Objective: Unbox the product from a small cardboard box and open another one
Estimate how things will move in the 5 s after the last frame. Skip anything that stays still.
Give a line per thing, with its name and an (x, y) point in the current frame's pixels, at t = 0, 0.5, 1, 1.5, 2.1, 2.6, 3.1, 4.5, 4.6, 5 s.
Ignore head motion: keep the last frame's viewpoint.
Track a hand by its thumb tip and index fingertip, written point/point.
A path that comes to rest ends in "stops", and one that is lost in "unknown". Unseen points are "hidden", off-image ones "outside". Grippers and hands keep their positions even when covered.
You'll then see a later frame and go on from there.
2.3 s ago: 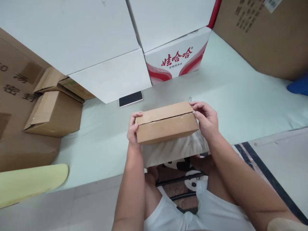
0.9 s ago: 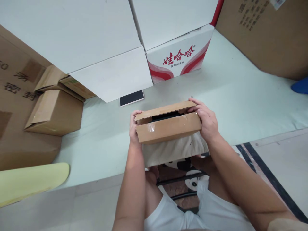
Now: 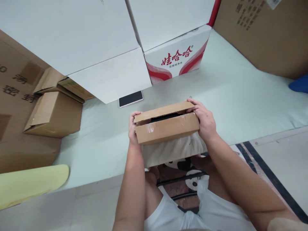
left hand: (138, 122)/(138, 115) (137, 122)/(137, 115) (137, 122)/(138, 115) (141, 121)/(139, 113) (139, 119)/(137, 126) (128, 127)/(146, 130) (125, 127)/(144, 131) (123, 131)/(138, 130) (123, 131)/(139, 129) (126, 131)/(137, 131)
right hand: (193, 109)/(187, 114) (194, 109)/(187, 114) (194, 109)/(186, 114) (197, 117)/(187, 125) (194, 121)/(178, 122) (196, 122)/(180, 123) (198, 121)/(182, 123) (200, 123)/(191, 118) stops

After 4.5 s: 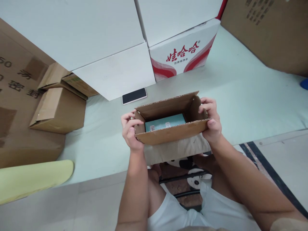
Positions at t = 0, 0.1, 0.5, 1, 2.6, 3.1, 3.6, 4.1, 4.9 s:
plain brown cardboard box: (169, 121) (169, 121) (170, 120) (174, 120) (176, 123) (181, 110) (174, 120) (157, 108) (140, 101)
teal and white product box: (165, 123) (165, 123) (165, 123) (165, 123) hidden (174, 114) (195, 102) (228, 82) (191, 123)
left hand: (129, 127)/(143, 126) (129, 127)/(144, 126) (131, 127)/(142, 128) (142, 129)/(146, 125) (144, 131)/(150, 127) (148, 145)/(141, 125) (139, 123)/(142, 125) (124, 122)/(126, 123) (123, 133)/(124, 131)
right hand: (209, 120)/(197, 116) (209, 120)/(197, 116) (208, 120)/(197, 115) (204, 126)/(198, 107) unknown

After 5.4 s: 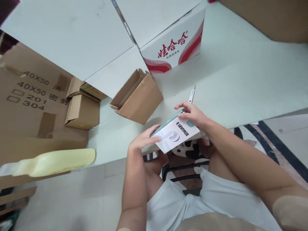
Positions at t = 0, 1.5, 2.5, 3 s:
teal and white product box: (175, 131) (203, 41) (186, 48) (179, 51)
left hand: (163, 137)/(163, 125) (173, 80)/(172, 90) (180, 115)/(172, 120) (170, 117)/(164, 121)
right hand: (177, 116)/(177, 109) (214, 51)/(206, 57) unknown

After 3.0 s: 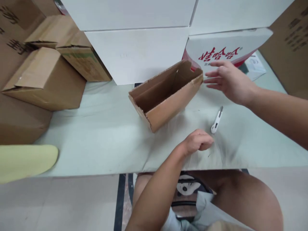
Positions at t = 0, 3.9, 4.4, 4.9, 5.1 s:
plain brown cardboard box: (166, 95) (166, 95) (270, 49) (270, 44) (268, 47)
left hand: (214, 143)/(197, 143) (187, 134)/(175, 136) (190, 129)/(179, 132) (192, 126)/(182, 128) (194, 127)/(182, 131)

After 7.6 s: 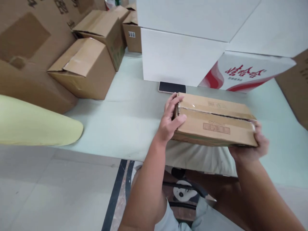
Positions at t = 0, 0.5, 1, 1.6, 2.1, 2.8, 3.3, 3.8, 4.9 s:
taped cardboard box with coconut print: (216, 122) (226, 124) (242, 126) (252, 128) (236, 126) (234, 126) (230, 126) (239, 130) (254, 132)
white utility knife: (230, 132) (230, 132) (230, 132) (230, 132) (230, 132) (230, 132) (226, 124) (258, 128) (284, 153)
left hand: (186, 117)/(185, 99) (182, 120)/(178, 104) (192, 114)/(190, 102) (199, 115)/(189, 110) (205, 117)/(187, 110) (204, 115)/(192, 109) (202, 114)/(190, 108) (206, 119)/(192, 111) (215, 124)/(200, 115)
right hand: (255, 134)/(245, 115) (254, 138)/(243, 124) (269, 139)/(250, 125) (280, 143)/(262, 128) (256, 134)/(246, 125) (231, 138)/(227, 135) (229, 138)/(225, 131) (272, 134)/(267, 125) (298, 151)/(281, 151)

